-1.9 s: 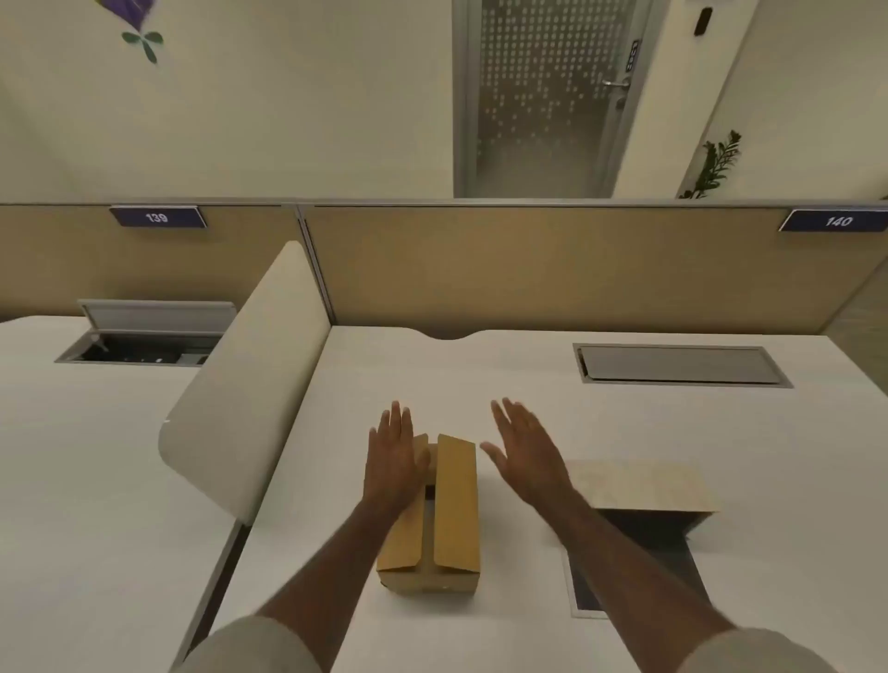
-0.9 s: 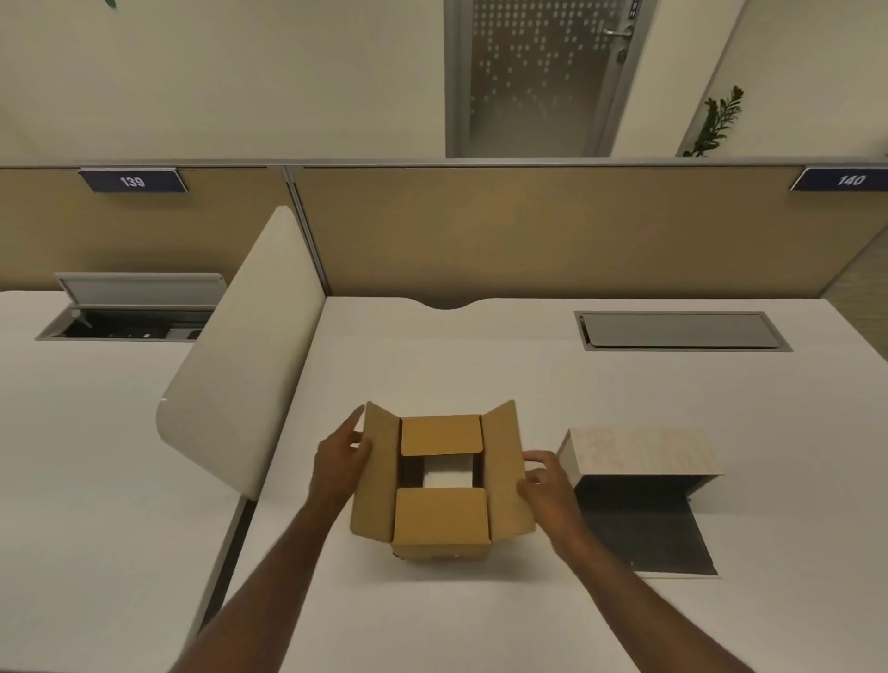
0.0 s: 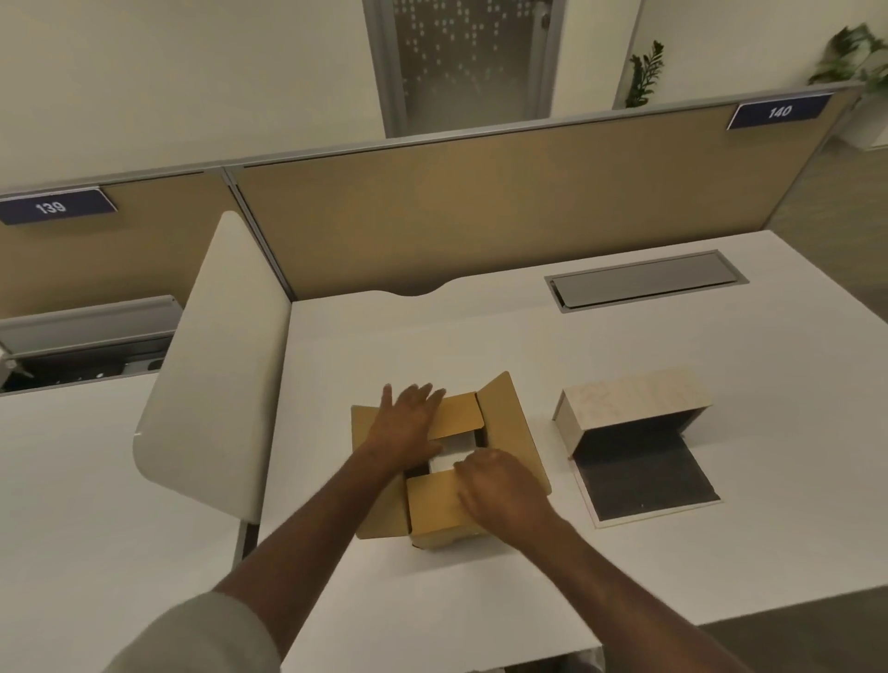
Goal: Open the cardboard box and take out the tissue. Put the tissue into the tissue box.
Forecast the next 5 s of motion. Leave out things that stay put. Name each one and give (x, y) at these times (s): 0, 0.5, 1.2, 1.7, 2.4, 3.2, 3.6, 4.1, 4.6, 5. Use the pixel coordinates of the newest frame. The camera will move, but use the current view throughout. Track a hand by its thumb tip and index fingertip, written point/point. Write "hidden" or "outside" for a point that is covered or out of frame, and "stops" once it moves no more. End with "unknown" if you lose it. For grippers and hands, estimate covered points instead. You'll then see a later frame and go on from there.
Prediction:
stack of white tissues: (451, 455) (451, 455) (451, 455) (456, 462) (459, 455) (492, 422) (645, 446) (680, 474) (673, 465) (670, 466)
left hand: (443, 446)/(440, 387) (429, 393)/(428, 357) (415, 383)/(420, 369) (454, 456)/(427, 470) (472, 453)/(452, 455) (508, 445)/(483, 397) (622, 475)/(615, 422) (649, 509)/(644, 465) (621, 495)/(595, 461) (619, 490)/(597, 462)
right hand: (458, 482)/(460, 469) (476, 513)/(466, 506) (466, 501)/(459, 503) (455, 403)/(442, 393) (441, 394)/(441, 374) (516, 436)/(490, 396) (666, 462)/(638, 426) (695, 499)/(678, 462) (703, 483)/(694, 446) (702, 484)/(696, 449)

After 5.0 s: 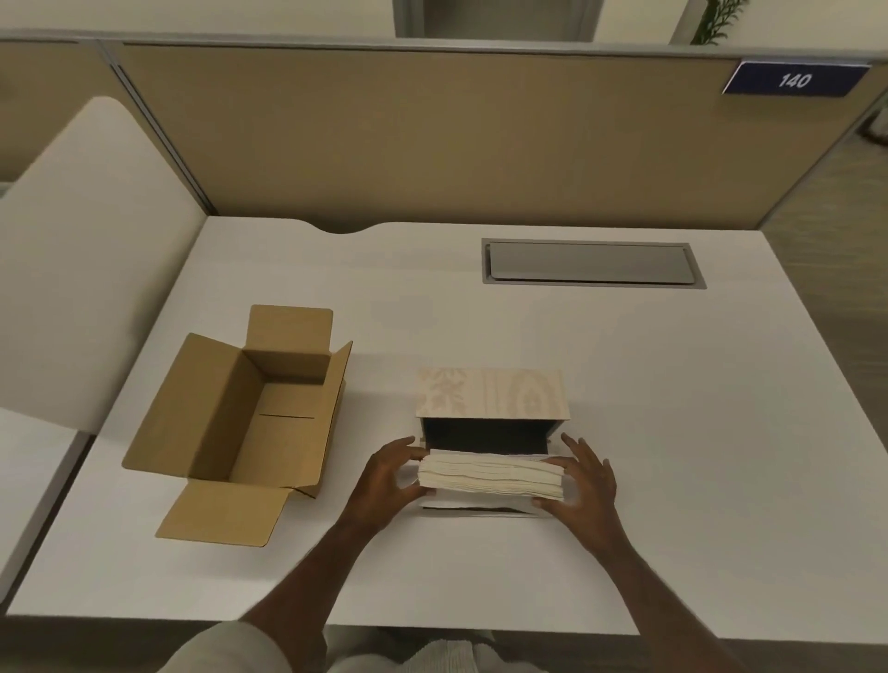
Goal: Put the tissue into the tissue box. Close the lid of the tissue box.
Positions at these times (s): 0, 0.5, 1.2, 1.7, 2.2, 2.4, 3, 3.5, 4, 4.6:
stack of white tissues: (490, 475) (491, 477) (496, 464) (489, 457) (489, 456) (488, 456) (488, 455) (488, 455) (492, 463) (492, 463)
light wood-patterned tissue box: (490, 423) (490, 423) (490, 423) (490, 423) (490, 423) (490, 423) (490, 423) (490, 423) (492, 423) (493, 443)
left hand: (436, 487)/(428, 453) (438, 484)/(430, 449) (437, 472)/(428, 447) (437, 446)/(409, 434) (438, 432)/(410, 422) (436, 430)/(410, 420) (440, 431)/(372, 396) (439, 431)/(390, 384) (419, 346)/(424, 379) (424, 407)/(403, 388)
right hand: (531, 498)/(545, 461) (538, 498)/(544, 463) (546, 480)/(555, 453) (537, 445)/(569, 429) (536, 435)/(565, 430) (533, 432)/(563, 428) (536, 436)/(595, 413) (539, 437)/(583, 405) (558, 350)/(558, 381) (557, 413)/(552, 405)

